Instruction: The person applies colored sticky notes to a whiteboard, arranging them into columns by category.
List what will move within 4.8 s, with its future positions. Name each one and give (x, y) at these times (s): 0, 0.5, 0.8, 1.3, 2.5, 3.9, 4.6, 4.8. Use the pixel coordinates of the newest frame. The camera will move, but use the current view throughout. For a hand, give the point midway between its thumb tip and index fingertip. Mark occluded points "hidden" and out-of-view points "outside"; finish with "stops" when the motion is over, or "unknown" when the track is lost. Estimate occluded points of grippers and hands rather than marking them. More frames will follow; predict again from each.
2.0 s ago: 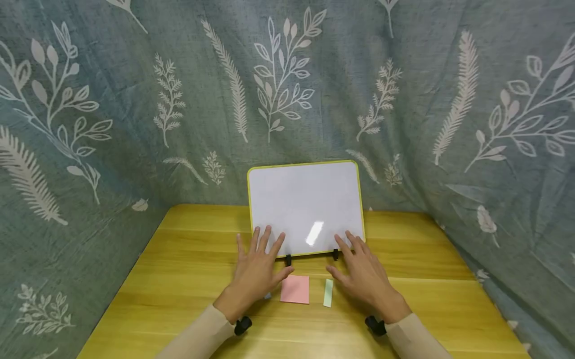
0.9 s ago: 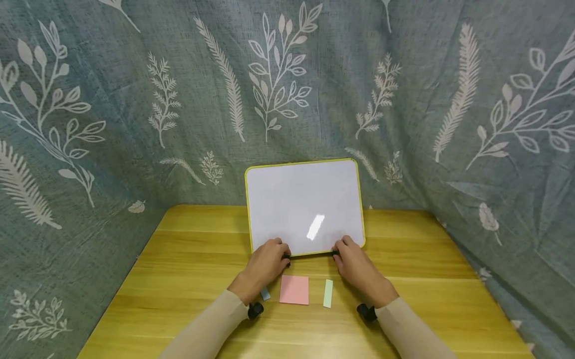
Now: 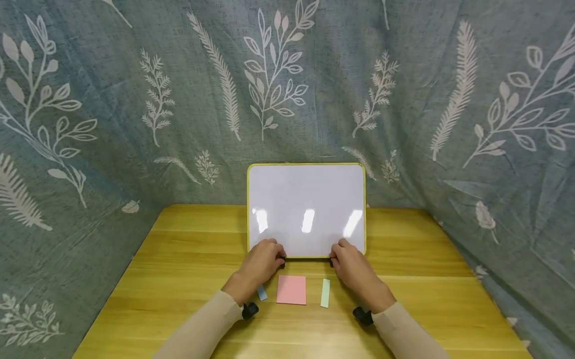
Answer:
left hand: (290, 257) (290, 259) (285, 261) (274, 282) (268, 285) stops
right hand: (338, 257) (337, 258) (334, 259) (315, 265) (274, 284) stops

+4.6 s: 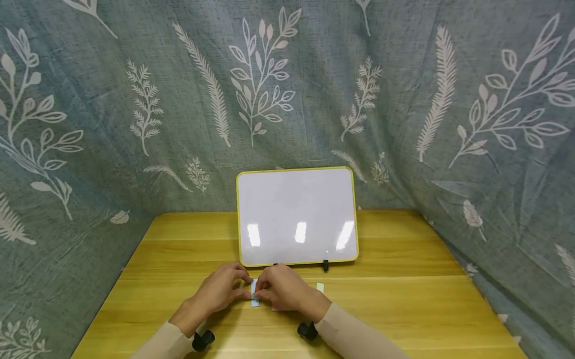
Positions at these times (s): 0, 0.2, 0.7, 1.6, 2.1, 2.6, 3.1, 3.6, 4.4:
blue sticky note strip: (254, 289) (255, 288) (255, 287) (257, 278) (259, 269) (263, 253) (265, 232) (264, 217) (259, 197)
left hand: (260, 286) (261, 286) (260, 287) (264, 287) (265, 284) (265, 285) (265, 282) (256, 240) (245, 187)
right hand: (263, 291) (263, 291) (262, 288) (266, 265) (269, 254) (273, 238) (276, 227) (275, 220) (268, 202)

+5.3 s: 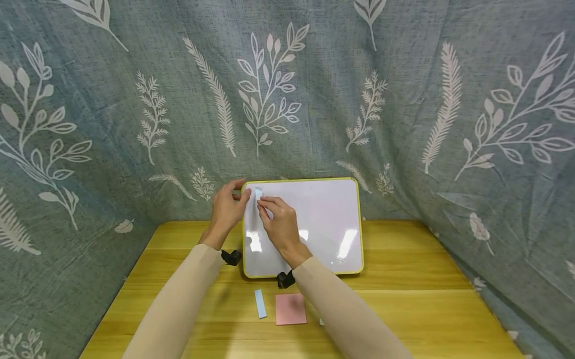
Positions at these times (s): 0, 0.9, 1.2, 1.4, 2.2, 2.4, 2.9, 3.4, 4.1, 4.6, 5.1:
left hand: (257, 185) (263, 185) (263, 185) (264, 185) (266, 185) (266, 184) (263, 184) (258, 193) (260, 232) (262, 276) (261, 296)
right hand: (266, 202) (266, 205) (266, 206) (265, 207) (266, 213) (266, 216) (266, 229) (265, 246) (271, 275) (270, 296) (270, 305)

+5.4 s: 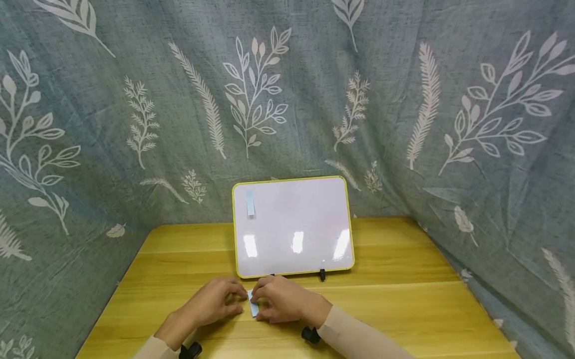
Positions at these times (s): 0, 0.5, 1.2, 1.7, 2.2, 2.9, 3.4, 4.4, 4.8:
blue sticky note strip: hidden hidden (253, 301) (253, 299) (253, 296) (254, 292) (257, 285) (264, 264) (267, 256)
left hand: (255, 300) (256, 301) (256, 301) (258, 299) (262, 295) stops
right hand: (262, 304) (262, 305) (260, 300) (259, 294) (261, 288) (263, 282) (267, 273) (274, 253) (278, 250)

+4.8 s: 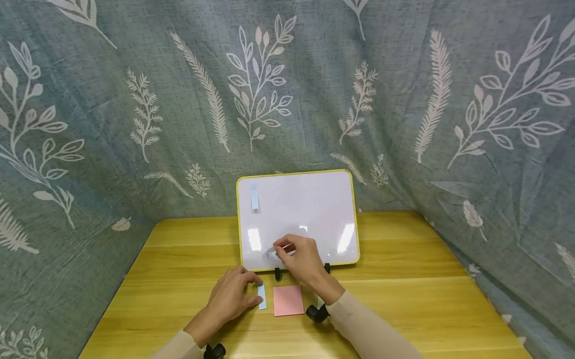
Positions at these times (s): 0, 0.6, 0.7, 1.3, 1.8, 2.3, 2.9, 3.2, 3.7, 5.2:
blue sticky note strip: (271, 250) (269, 236) (268, 235) (268, 229) (262, 230) (261, 228) (256, 223) stops
left hand: (270, 289) (271, 288) (271, 287) (259, 245) (249, 229) (251, 213) (252, 206) stops
right hand: (282, 245) (281, 239) (281, 239) (279, 235) (273, 236) (269, 233) (265, 230) stops

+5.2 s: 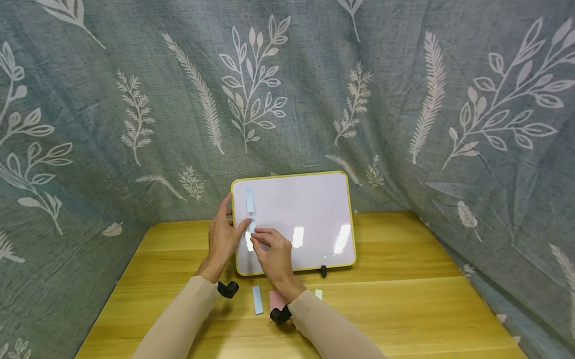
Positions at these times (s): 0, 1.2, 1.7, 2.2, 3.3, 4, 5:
left hand: (248, 205) (249, 201) (248, 203) (248, 207) (247, 248) (260, 298) (260, 303)
right hand: (259, 234) (262, 239) (263, 247) (266, 262) (266, 288) (265, 295) (264, 301)

